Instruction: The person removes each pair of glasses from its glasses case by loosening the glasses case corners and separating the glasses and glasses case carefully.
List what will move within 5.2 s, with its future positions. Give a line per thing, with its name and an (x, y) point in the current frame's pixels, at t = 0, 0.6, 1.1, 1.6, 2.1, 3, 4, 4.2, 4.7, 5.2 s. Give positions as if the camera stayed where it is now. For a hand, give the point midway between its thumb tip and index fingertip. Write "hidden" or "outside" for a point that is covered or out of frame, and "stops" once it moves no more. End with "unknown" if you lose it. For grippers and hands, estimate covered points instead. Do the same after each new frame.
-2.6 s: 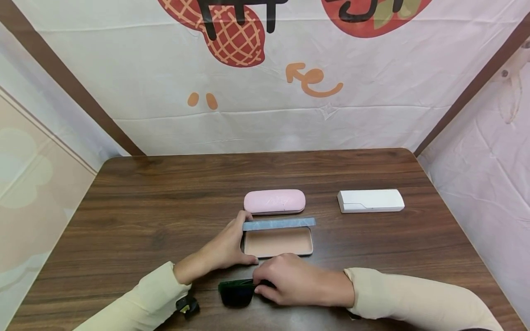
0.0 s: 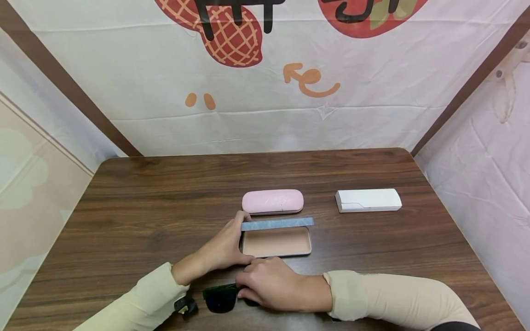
right hand: (229, 293) (230, 294) (234, 291) (238, 283) (238, 272) (244, 250) (268, 218) (273, 216) (280, 217) (279, 220)

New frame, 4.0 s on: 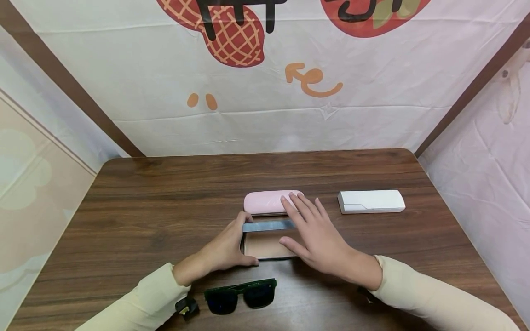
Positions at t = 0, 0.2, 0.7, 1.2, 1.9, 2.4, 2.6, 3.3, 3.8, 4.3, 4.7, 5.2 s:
right hand: (269, 219) (274, 217) (281, 217) (281, 220) (280, 222) (281, 222) (280, 222) (280, 226) (279, 230) (280, 238) stops

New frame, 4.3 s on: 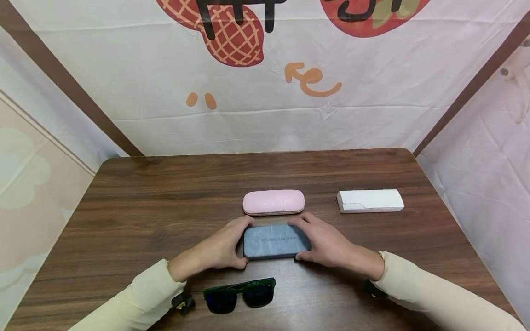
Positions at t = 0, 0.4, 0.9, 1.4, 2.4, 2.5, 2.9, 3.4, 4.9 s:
blue glasses case: (278, 241) (278, 242) (279, 241) (279, 241) (278, 242) (278, 242) (276, 241) (273, 236) (250, 226)
left hand: (242, 243) (241, 244) (247, 245) (245, 244) (246, 243) (246, 243) (243, 242) (239, 239) (215, 229)
right hand: (279, 238) (280, 237) (283, 239) (286, 238) (286, 237) (286, 237) (284, 235) (282, 231) (261, 222)

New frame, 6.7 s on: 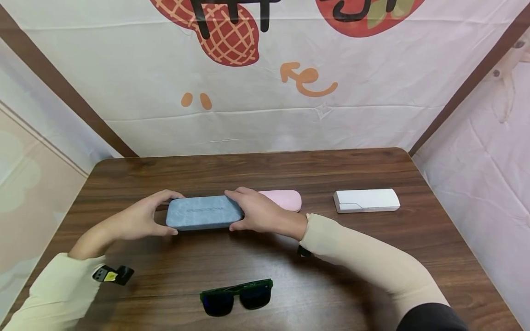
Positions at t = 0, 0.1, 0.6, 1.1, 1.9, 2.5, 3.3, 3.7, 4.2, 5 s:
blue glasses case: (205, 212) (202, 212) (194, 209) (186, 210) (186, 210) (186, 210) (181, 204) stops
left hand: (172, 215) (170, 214) (161, 212) (157, 212) (155, 213) (156, 213) (160, 204) (164, 200) (170, 200) (186, 197)
right hand: (216, 210) (214, 209) (204, 207) (197, 208) (195, 209) (195, 208) (189, 206) (188, 204) (197, 198) unknown

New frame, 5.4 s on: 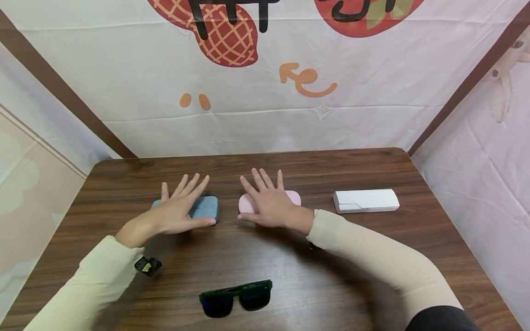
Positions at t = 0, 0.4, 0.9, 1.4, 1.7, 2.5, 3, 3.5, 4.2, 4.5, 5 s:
right hand: (229, 196) (238, 194) (250, 197) (261, 200) (265, 201) (268, 201) (269, 202) (269, 198) (267, 197) (269, 200) (269, 201)

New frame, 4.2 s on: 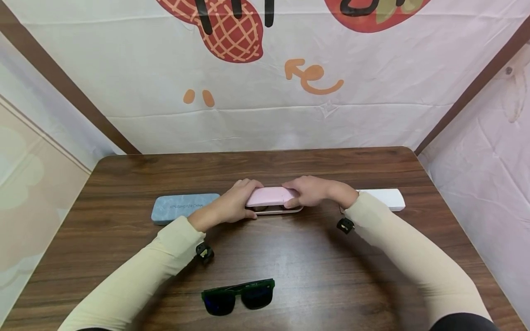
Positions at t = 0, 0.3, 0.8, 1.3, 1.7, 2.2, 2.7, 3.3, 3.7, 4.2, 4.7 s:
right hand: (271, 195) (272, 199) (273, 199) (276, 197) (272, 188) (272, 183) (272, 184) (272, 183) (272, 180) stops

